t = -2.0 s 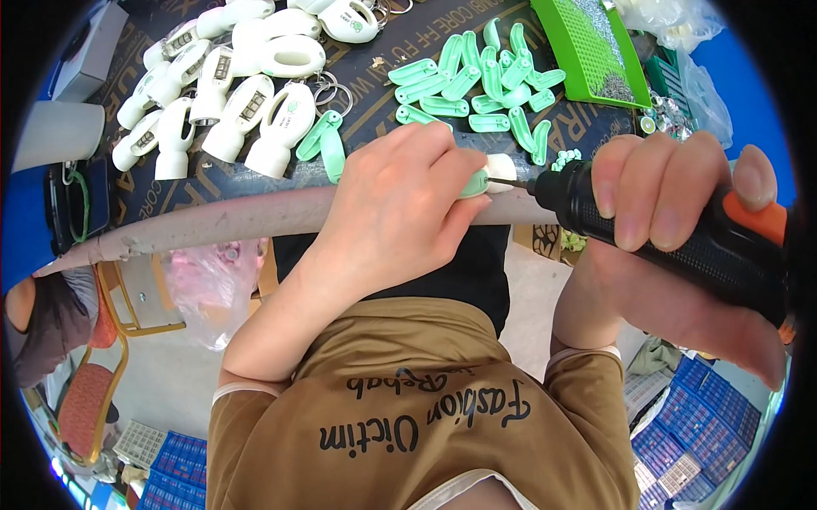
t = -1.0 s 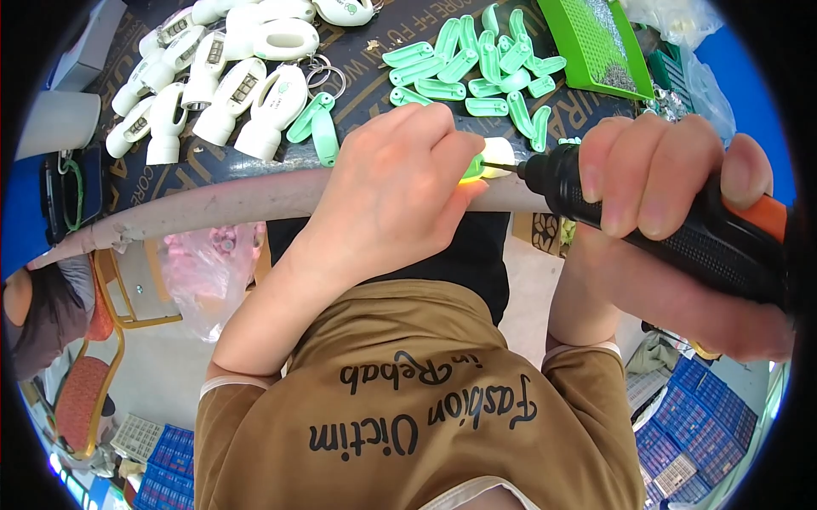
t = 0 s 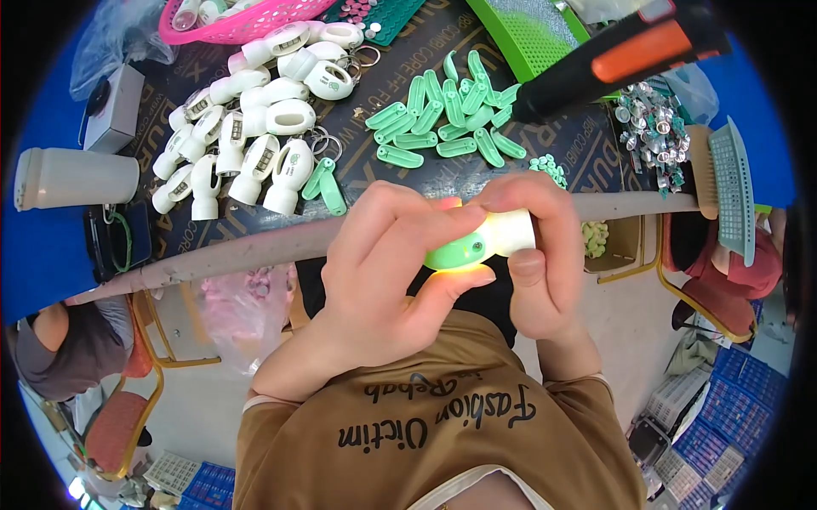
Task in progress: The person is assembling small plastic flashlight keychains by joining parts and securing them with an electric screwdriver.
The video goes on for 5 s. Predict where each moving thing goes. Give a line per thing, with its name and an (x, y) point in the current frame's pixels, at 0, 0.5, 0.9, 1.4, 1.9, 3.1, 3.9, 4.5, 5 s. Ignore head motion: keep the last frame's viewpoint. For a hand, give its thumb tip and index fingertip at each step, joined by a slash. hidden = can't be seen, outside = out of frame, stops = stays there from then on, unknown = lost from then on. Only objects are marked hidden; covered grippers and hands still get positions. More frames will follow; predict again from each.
white flashlight keychain with green cover: (480, 240) (464, 220) (458, 222) (451, 220) (274, 46) hidden hidden hidden hidden
white flashlight keychain body: (328, 79) (328, 79) (328, 79) (328, 79) (328, 79) (292, 58) (422, 205) (413, 205) (422, 205)
green plastic battery cover: hidden hidden hidden hidden (461, 149) (486, 155) (494, 209) (418, 213) (418, 207)
left hand: (473, 268)/(470, 216) (450, 235)/(454, 199) (462, 247)/(477, 203) (454, 249)/(462, 205) (290, 67)/(281, 28) (296, 48)/outside (399, 223)/(411, 182) (426, 231)/(421, 182) (423, 233)/(417, 185)
right hand: (521, 253)/(492, 198) (510, 234)/(467, 176) (470, 226)/(442, 186) (490, 239)/(443, 162) (460, 212)/(446, 174) (487, 166)/(491, 144) (507, 217)/(512, 207) (454, 219)/(430, 206) (451, 217)/(425, 207)

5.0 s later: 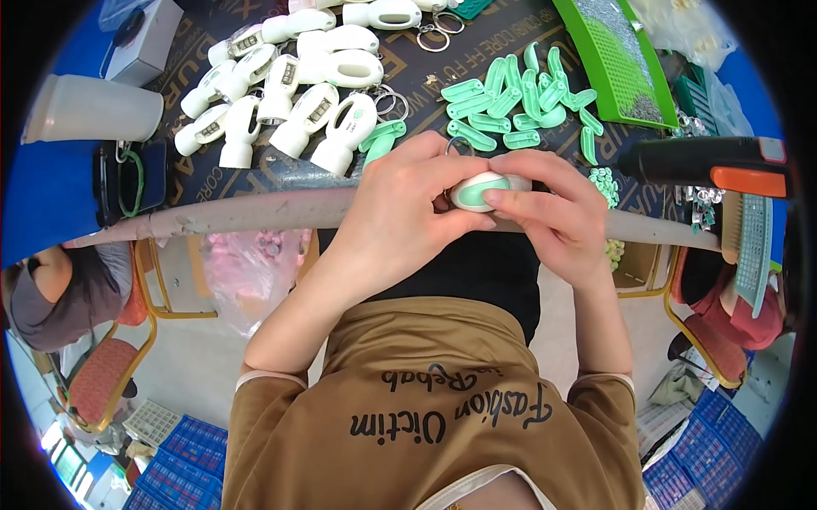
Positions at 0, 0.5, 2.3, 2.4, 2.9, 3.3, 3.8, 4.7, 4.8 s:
black and orange electric screwdriver: (712, 163) (712, 163) (737, 87) (737, 87) (731, 88) (736, 163) (664, 227) (638, 231) (630, 232)
white flashlight keychain body: (490, 191) (506, 189) (486, 183) (486, 182) (487, 186) (501, 182) stops
green plastic battery cover: (483, 193) (503, 187) (481, 189) (481, 188) (482, 191) (491, 185) stops
left hand: (482, 220)/(486, 169) (477, 219)/(495, 183) (471, 211)/(479, 192) (472, 211)/(479, 192) (467, 212)/(480, 190) (480, 209)/(488, 189) stops
right hand: (512, 209)/(494, 194) (514, 200)/(495, 193) (716, 50)/(714, 51) (716, 50)/(713, 51) (715, 55)/(708, 57) unknown

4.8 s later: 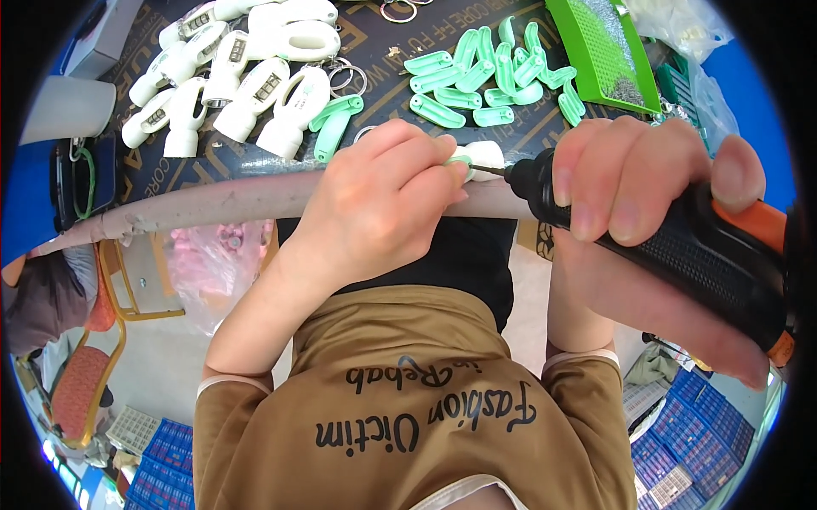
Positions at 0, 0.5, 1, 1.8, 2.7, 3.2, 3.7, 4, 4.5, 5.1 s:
black and orange electric screwdriver: (664, 229) (664, 203) (718, 91) stops
white flashlight keychain body: (474, 161) (471, 157) (472, 166) (510, 200) hidden hidden hidden hidden hidden hidden
green plastic battery cover: (460, 164) (457, 160) (446, 171) (492, 210) hidden hidden hidden hidden hidden hidden
white flashlight keychain body: outside outside outside outside outside outside outside outside (484, 15) (488, 134)
green plastic battery cover: (493, 116) (493, 116) (493, 116) (493, 116) (493, 116) (493, 116) (484, 118) (488, 126) (515, 143) (549, 180)
left hand: (441, 188)/(452, 170) (441, 188)/(453, 171) (456, 197)/(453, 140) (479, 210)/(490, 158) unknown

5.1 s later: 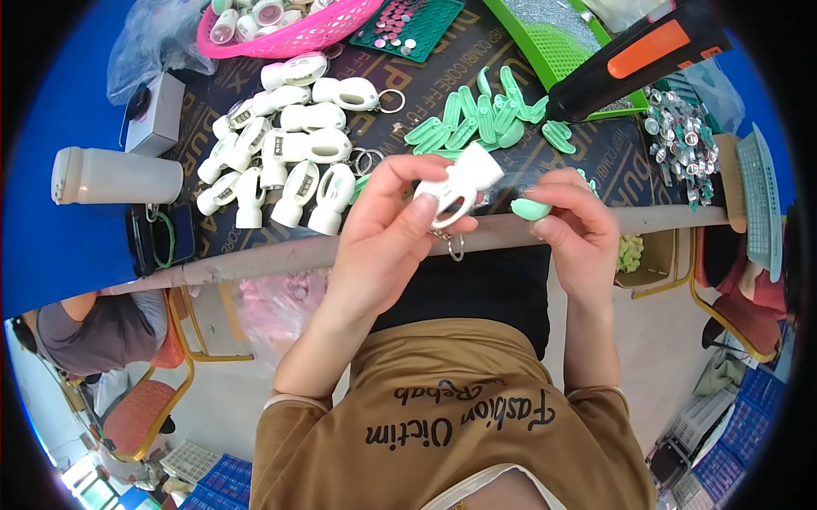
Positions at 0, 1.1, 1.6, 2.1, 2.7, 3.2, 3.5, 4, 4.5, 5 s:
black and orange electric screwdriver: (638, 59) (638, 59) (638, 59) (638, 59) (638, 59) (638, 59) (638, 59) (648, 87) (715, 107) (677, 42)
white flashlight keychain body: (457, 186) (452, 196) (449, 187) (446, 189) (455, 198) (458, 210) (441, 219) (451, 206) stops
green plastic battery cover: (530, 208) (502, 224) (467, 231) (463, 227) (467, 226) (469, 233) (444, 231) (456, 221) stops
left hand: (441, 204)/(446, 161) (447, 186)/(482, 163) (433, 175)/(476, 159) (440, 176)/(471, 156) (443, 182)/(483, 171) (482, 235)/(455, 144) (470, 249)/(452, 170) (477, 242)/(463, 165) (473, 233)/(457, 165) (466, 238)/(458, 173)
right hand: (537, 217)/(528, 193) (520, 224)/(518, 186) (490, 233)/(479, 207) (490, 222)/(470, 202) (493, 227)/(475, 197) (486, 243)/(470, 212) (532, 227)/(514, 203) (646, 116)/(641, 41) (718, 97)/(698, 42) (683, 23)/(657, 18)

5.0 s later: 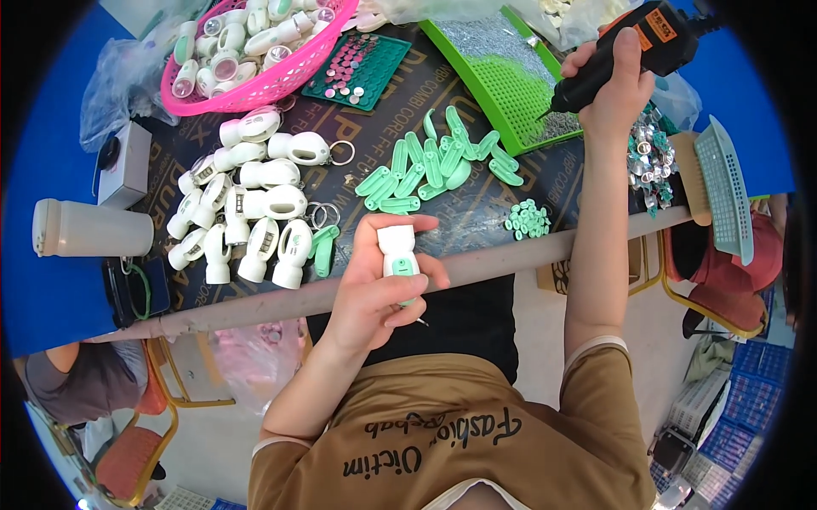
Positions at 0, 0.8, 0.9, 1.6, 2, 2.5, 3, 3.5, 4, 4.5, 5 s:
black and orange electric screwdriver: (623, 56) (619, 63) (617, 63) (512, 319) (525, 311) (502, 314) (487, 308) (621, 171) (527, 93) stops
white flashlight keychain body: (400, 258) (397, 259) (395, 261) (413, 262) (414, 261) (418, 258) (417, 255) (415, 265) (433, 294) (441, 303) (435, 281)
green plastic battery cover: (403, 268) (402, 271) (400, 271) (424, 275) (425, 274) (428, 273) (427, 271) (420, 286) (424, 312) (433, 319) (429, 303)
left hand: (419, 284)/(408, 221) (416, 286)/(404, 223) (419, 286)/(405, 224) (442, 291)/(424, 226) (444, 289)/(423, 223) (444, 286)/(429, 230) (440, 279)/(421, 227) (438, 304)/(406, 201) (437, 332)/(430, 196) (451, 333)/(444, 234) (448, 309)/(431, 222)
right hand: (629, 36)/(602, 35) (626, 42)/(598, 38) (639, 46)/(606, 39) (658, 457)/(577, 309) (649, 459)/(613, 283) (611, 492)/(584, 310) (587, 489)/(549, 307) (711, 245)/(659, 121) (452, 303)/(422, 258) (457, 302)/(436, 284) (482, 264)/(458, 224)

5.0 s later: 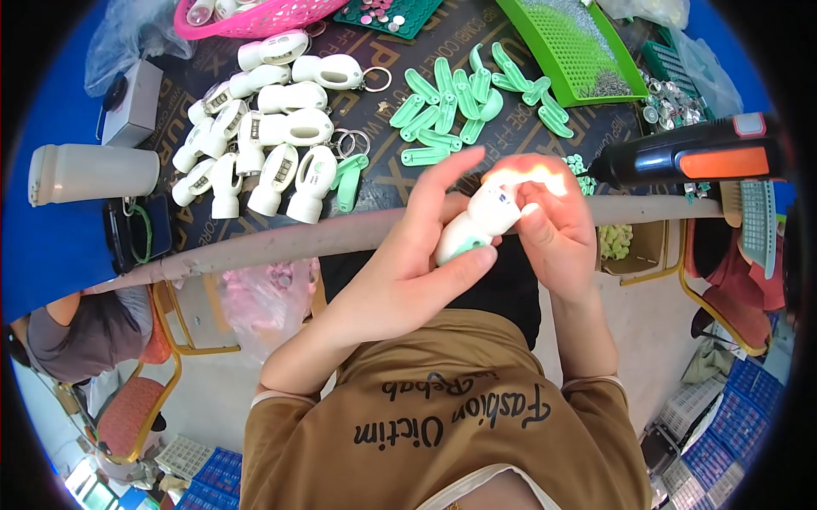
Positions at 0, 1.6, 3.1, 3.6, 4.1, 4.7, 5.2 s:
white flashlight keychain body: (327, 70) (327, 70) (327, 70) (355, 56) (378, 88) (405, 151) (404, 151)
green plastic battery cover: (471, 130) (471, 130) (471, 130) (467, 132) (462, 140) (506, 164) (510, 163)
left hand: (490, 259)/(477, 159) (470, 260)/(454, 204) (359, 31)/(365, 20) (347, 68)/(364, 33) (409, 108)/(410, 55) (414, 157)/(406, 114) (416, 162)/(423, 105)
right hand: (535, 211)/(508, 164) (489, 247)/(487, 185) (599, 337)/(633, 332) (496, 155)/(474, 132) (491, 146)/(468, 127) (497, 184)/(486, 123) (527, 177)/(525, 144)

